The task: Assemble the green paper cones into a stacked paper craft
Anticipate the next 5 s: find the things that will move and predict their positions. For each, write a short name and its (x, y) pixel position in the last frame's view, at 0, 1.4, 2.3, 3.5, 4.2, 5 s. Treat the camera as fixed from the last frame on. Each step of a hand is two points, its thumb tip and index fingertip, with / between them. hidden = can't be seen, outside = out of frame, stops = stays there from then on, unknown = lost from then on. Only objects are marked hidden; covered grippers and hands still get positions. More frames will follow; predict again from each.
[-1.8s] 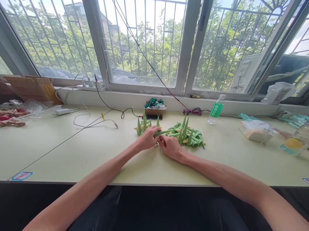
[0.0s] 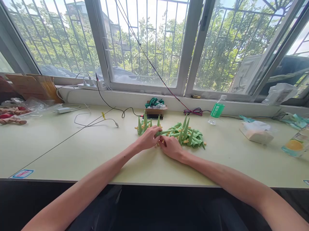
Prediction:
green paper cone: (163, 133) (158, 124) (158, 122) (160, 125) (161, 128) (161, 128)
left hand: (160, 136)/(163, 133) (162, 129)/(157, 131) (161, 126)/(157, 130) (161, 130)/(158, 130) (160, 133)/(156, 133) (159, 133)/(155, 132)
right hand: (161, 141)/(159, 143) (161, 140)/(162, 141) (161, 140)/(162, 142) (164, 133)/(164, 135) (163, 134)/(163, 136) (162, 135)/(162, 137)

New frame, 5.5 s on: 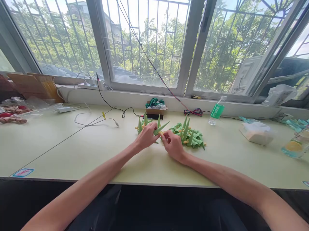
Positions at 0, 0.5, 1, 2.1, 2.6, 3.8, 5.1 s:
left hand: (158, 133)/(154, 132) (158, 133)/(155, 132) (157, 133)/(155, 132) (156, 134)/(155, 133) (156, 134)/(156, 133) (157, 134)/(157, 133) (163, 130)/(164, 131)

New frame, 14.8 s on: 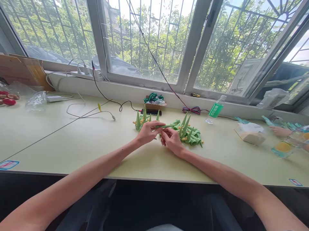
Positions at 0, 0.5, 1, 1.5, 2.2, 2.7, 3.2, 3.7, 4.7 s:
left hand: (164, 128)/(167, 126) (164, 128)/(166, 125) (163, 128)/(163, 125) (162, 127)/(161, 128) (163, 126)/(161, 130) (162, 126)/(161, 130) (164, 126)/(163, 128) (165, 128)/(163, 127) (163, 132)/(152, 131)

